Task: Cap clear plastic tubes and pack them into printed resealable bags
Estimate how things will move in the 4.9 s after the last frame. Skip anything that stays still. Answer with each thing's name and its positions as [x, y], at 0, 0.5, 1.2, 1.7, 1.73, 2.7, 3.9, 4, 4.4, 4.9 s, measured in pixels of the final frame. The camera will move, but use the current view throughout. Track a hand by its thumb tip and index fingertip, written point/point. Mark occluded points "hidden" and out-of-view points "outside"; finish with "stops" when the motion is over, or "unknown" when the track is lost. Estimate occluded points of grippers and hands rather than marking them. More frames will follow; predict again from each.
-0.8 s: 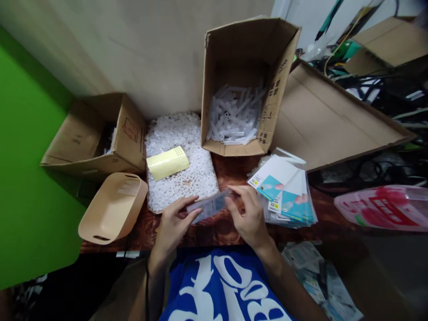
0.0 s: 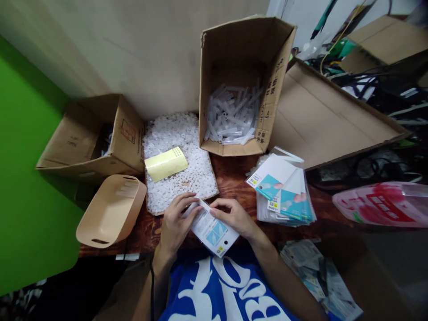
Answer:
printed resealable bag: [213, 229] [212, 218] [212, 213] [211, 225] [211, 224] [212, 227] [216, 226] [215, 226] [215, 226] [207, 232]
left hand: [199, 207]/[198, 200] [200, 217]/[187, 189] [198, 209]/[196, 197] [204, 209]/[211, 203] [204, 210]/[211, 204] [203, 204]/[201, 209] [203, 209]/[204, 205] [204, 209]/[204, 206] [209, 210]/[200, 214] [208, 216]/[197, 218]
right hand: [209, 211]/[208, 213] [217, 201]/[217, 205] [217, 202]/[216, 205] [210, 214]/[204, 213] [210, 214]/[204, 213] [212, 215]/[206, 218] [219, 210]/[218, 214] [218, 210]/[217, 213] [218, 210]/[217, 214] [213, 204]/[209, 199]

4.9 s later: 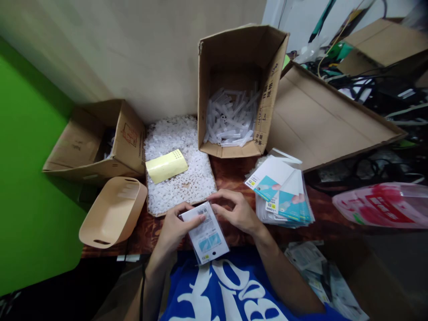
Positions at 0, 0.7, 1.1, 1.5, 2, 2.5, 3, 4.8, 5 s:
printed resealable bag: [205, 233] [198, 241] [196, 247] [194, 233] [196, 239] [203, 238] [212, 239] hidden hidden
left hand: [206, 217]/[195, 218] [202, 223]/[193, 221] [200, 228]/[190, 224] [197, 218]/[187, 217] [195, 222]/[188, 220] [200, 222]/[192, 221] [204, 226]/[202, 223] [175, 196]/[178, 198] [173, 196]/[175, 195]
right hand: [211, 204]/[207, 200] [209, 212]/[206, 213] [211, 212]/[212, 215] [196, 217]/[200, 208] [199, 219]/[205, 217] [211, 204]/[207, 215] [208, 218]/[216, 219] [228, 150]/[227, 151] [211, 140]/[209, 139]

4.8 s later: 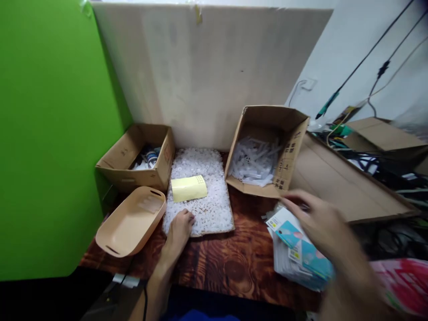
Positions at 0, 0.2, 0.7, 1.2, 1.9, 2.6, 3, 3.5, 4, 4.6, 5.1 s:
clear plastic tube: hidden hidden hidden [215, 206] [223, 212] [246, 213] [246, 213] [234, 215] [236, 220] [233, 222] [244, 223]
left hand: [192, 219]/[196, 221] [192, 217]/[194, 217] [190, 207]/[188, 207] [196, 206]/[195, 208] [219, 207]/[216, 211] [212, 183]/[211, 184] [211, 184]/[210, 181] [220, 206]/[216, 205] [226, 208]/[224, 220] [232, 221]/[230, 224] [242, 223]/[244, 224]
right hand: [260, 186]/[257, 186] [238, 174]/[236, 172] [240, 171]/[238, 170] [216, 205]/[211, 207] [222, 208]/[225, 213] [240, 207]/[242, 211] [239, 209]/[240, 212] [227, 211]/[228, 213] [233, 215]/[234, 219] [238, 222]/[238, 226] [245, 221]/[244, 225]

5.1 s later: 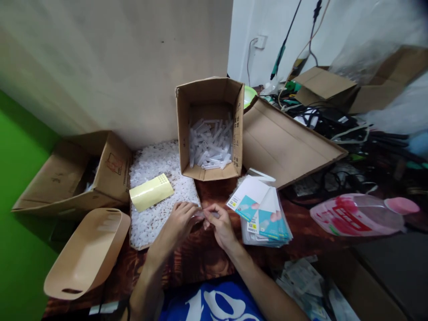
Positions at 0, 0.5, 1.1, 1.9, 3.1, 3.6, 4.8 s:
printed resealable bag: [249, 196] [224, 186] [160, 247] [87, 275] [157, 232] [191, 243] [196, 242]
clear plastic tube: [204, 214] [207, 227] [159, 226] hidden hidden hidden hidden
beige plastic basket: [88, 252] [88, 252] [88, 252] [74, 251] [97, 248] stops
left hand: [201, 216]/[204, 215] [216, 200]/[213, 200] [137, 250]/[148, 243] [70, 307]/[69, 293] [142, 241]/[144, 228] [179, 233]/[183, 222] unknown
right hand: [204, 212]/[207, 214] [208, 214]/[209, 207] [170, 212]/[172, 213] [95, 241]/[96, 248] [169, 214]/[162, 209] [181, 214]/[177, 210] [195, 214]/[185, 208]

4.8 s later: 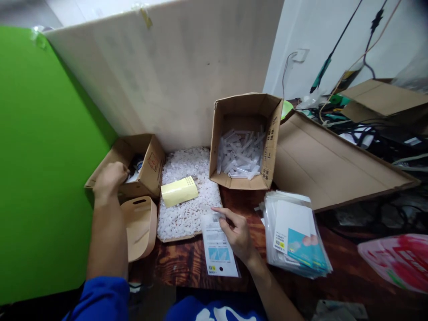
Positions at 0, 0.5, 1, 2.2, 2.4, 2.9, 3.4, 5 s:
printed resealable bag: [219, 244] [205, 208] [210, 214] [222, 246] [222, 247] [222, 246] [222, 247] hidden
right hand: [220, 217]/[211, 209] [225, 211]/[215, 204] [220, 219]/[221, 220] [233, 267]/[238, 277] [233, 265]/[238, 277] [235, 261]/[238, 277] [236, 262]/[240, 278] unknown

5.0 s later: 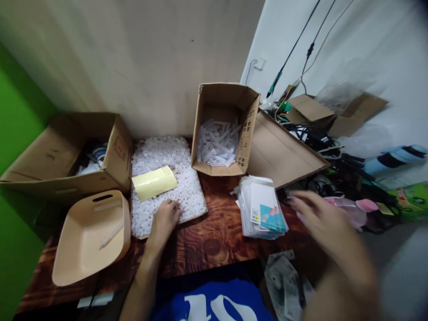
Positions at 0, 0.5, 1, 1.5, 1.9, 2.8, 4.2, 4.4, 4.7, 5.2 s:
printed resealable bag: [265, 207] [265, 207] [265, 207] [265, 207] [265, 207] [265, 207] [265, 207] [265, 207] [265, 207] [208, 227]
clear plastic tube: hidden hidden [199, 198] [199, 204] [202, 203] [217, 190] [214, 205] [216, 203] [221, 199] [229, 193]
yellow sticker sheet: [154, 182] [154, 182] [154, 182] [154, 182] [154, 182] [159, 191] [163, 192] stops
left hand: [180, 209]/[181, 209] [180, 212]/[181, 215] [176, 207]/[179, 208] [181, 204]/[180, 206] [195, 196]/[194, 199] [193, 187]/[192, 184] [206, 202]/[206, 215] [209, 204]/[209, 208] [251, 202]/[243, 207] [205, 223]/[196, 219]

